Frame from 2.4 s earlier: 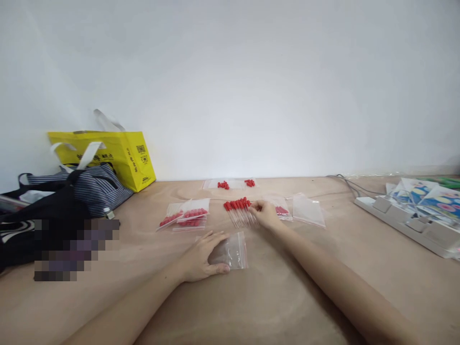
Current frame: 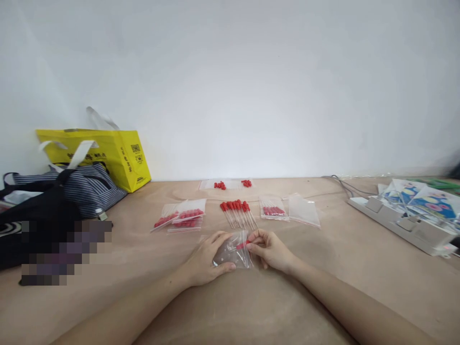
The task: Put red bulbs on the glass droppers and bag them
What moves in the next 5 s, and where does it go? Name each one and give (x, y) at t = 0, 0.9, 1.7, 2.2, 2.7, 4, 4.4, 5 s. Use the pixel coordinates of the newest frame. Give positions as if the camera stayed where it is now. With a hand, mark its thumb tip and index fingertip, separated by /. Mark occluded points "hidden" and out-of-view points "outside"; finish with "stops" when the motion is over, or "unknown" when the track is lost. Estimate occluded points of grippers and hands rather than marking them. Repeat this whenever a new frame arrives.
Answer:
glass dropper with red bulb: (238, 248) (233, 252) (233, 252) (234, 253) (231, 255) (232, 255) stops
glass dropper with red bulb: (250, 213) (249, 210) (265, 228) (248, 242) (241, 253) (230, 250) stops
glass dropper with red bulb: (247, 213) (247, 213) (247, 213) (247, 213) (247, 213) (249, 212) (260, 209) (261, 224)
left hand: (235, 266)/(235, 236) (218, 268)/(223, 247) (219, 265)/(223, 245) (220, 265)/(223, 245) (220, 265)/(224, 245) (217, 264)/(226, 248) (217, 265)/(225, 249) (217, 264)/(224, 241)
right hand: (245, 247)/(250, 243) (246, 206)/(249, 206) (272, 212)/(275, 216) (254, 237)/(259, 236) (249, 255)/(252, 253) (251, 212)/(251, 205) (260, 207)/(259, 200) (260, 221)/(266, 221)

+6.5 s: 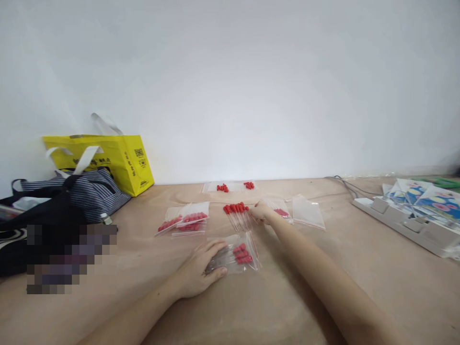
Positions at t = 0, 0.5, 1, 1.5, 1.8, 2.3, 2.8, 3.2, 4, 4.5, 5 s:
clear zip bag: (234, 254) (235, 253) (235, 252) (236, 253) (236, 253) (235, 253) (236, 252) (236, 251) (238, 253) (232, 254) (229, 244)
glass dropper with red bulb: (249, 214) (271, 226) (250, 239) (239, 246) (237, 247) (236, 248) (235, 248) (235, 247) (237, 250) hidden hidden
glass dropper with red bulb: hidden (245, 212) (245, 212) (245, 212) (245, 212) (252, 206) (251, 220) (249, 237) (237, 245) hidden hidden
left hand: (223, 270)/(229, 247) (224, 268)/(228, 244) (223, 268)/(228, 240) (224, 268)/(228, 241) (224, 269)/(230, 244) (225, 270)/(233, 246) (224, 268)/(230, 241) (224, 268)/(230, 240) (221, 266)/(232, 247) (229, 271)/(218, 265) (215, 268)/(218, 266)
right hand: (246, 212)/(248, 209) (269, 222)/(277, 219) (250, 237)/(252, 239) (244, 241)/(248, 239) (251, 229)/(253, 233) (249, 210)/(251, 201) unknown

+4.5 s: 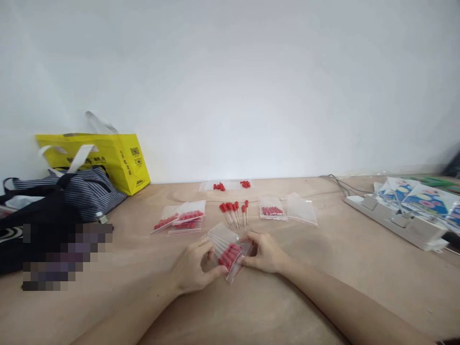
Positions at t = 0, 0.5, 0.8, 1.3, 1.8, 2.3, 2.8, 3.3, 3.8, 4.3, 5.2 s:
clear zip bag: (228, 250) (224, 241) (225, 237) (224, 237) (224, 236) (223, 235) (222, 235) (223, 235) (222, 235) (223, 237) (249, 248)
left hand: (224, 266)/(213, 261) (210, 263)/(214, 262) (214, 254)/(212, 260) (217, 265)/(216, 257) (208, 260)/(212, 258) (205, 255)/(210, 256) (208, 253)/(211, 254) (216, 250)/(221, 251) (220, 251)/(225, 252) (208, 247)/(208, 250) (213, 258)/(217, 255)
right hand: (242, 261)/(240, 245) (234, 256)/(235, 251) (238, 251)/(235, 252) (247, 252)/(233, 247) (238, 244)/(237, 247) (241, 242)/(243, 249) (239, 244)/(240, 250) (236, 245)/(236, 249) (233, 248)/(232, 252) (238, 247)/(234, 251) (255, 235)/(243, 235)

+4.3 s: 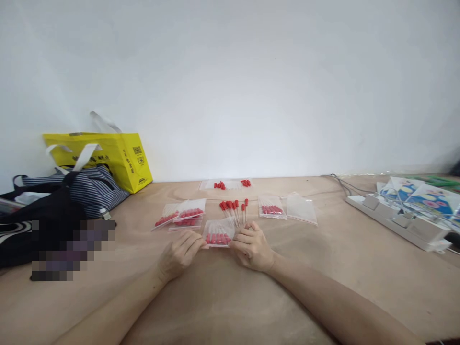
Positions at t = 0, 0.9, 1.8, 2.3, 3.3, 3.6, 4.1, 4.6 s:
clear zip bag: (219, 234) (245, 245) (274, 207) stops
clear zip bag: (301, 208) (301, 208) (285, 199) (278, 194) (228, 266) (228, 263) (228, 262) (228, 255)
glass dropper with red bulb: (247, 208) (247, 208) (247, 208) (247, 208) (258, 212) (261, 213) (263, 227) (252, 236)
left hand: (205, 243)/(206, 246) (211, 254)/(215, 251) (213, 253)/(218, 254) (210, 245)/(216, 230) (224, 281)/(231, 250) (225, 277)/(231, 249) (225, 274)/(232, 248) (223, 269)/(229, 244)
right hand: (235, 245)/(231, 248) (252, 233)/(241, 233) unknown

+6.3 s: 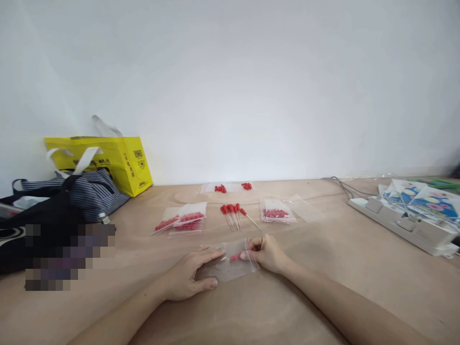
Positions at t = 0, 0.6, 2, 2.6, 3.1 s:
glass dropper with red bulb: (247, 217) (248, 210) (234, 247) stops
glass dropper with red bulb: (238, 213) (238, 213) (238, 213) (238, 210) (260, 210)
left hand: (217, 283)/(227, 252) (219, 276)/(228, 254) (219, 270)/(228, 248) stops

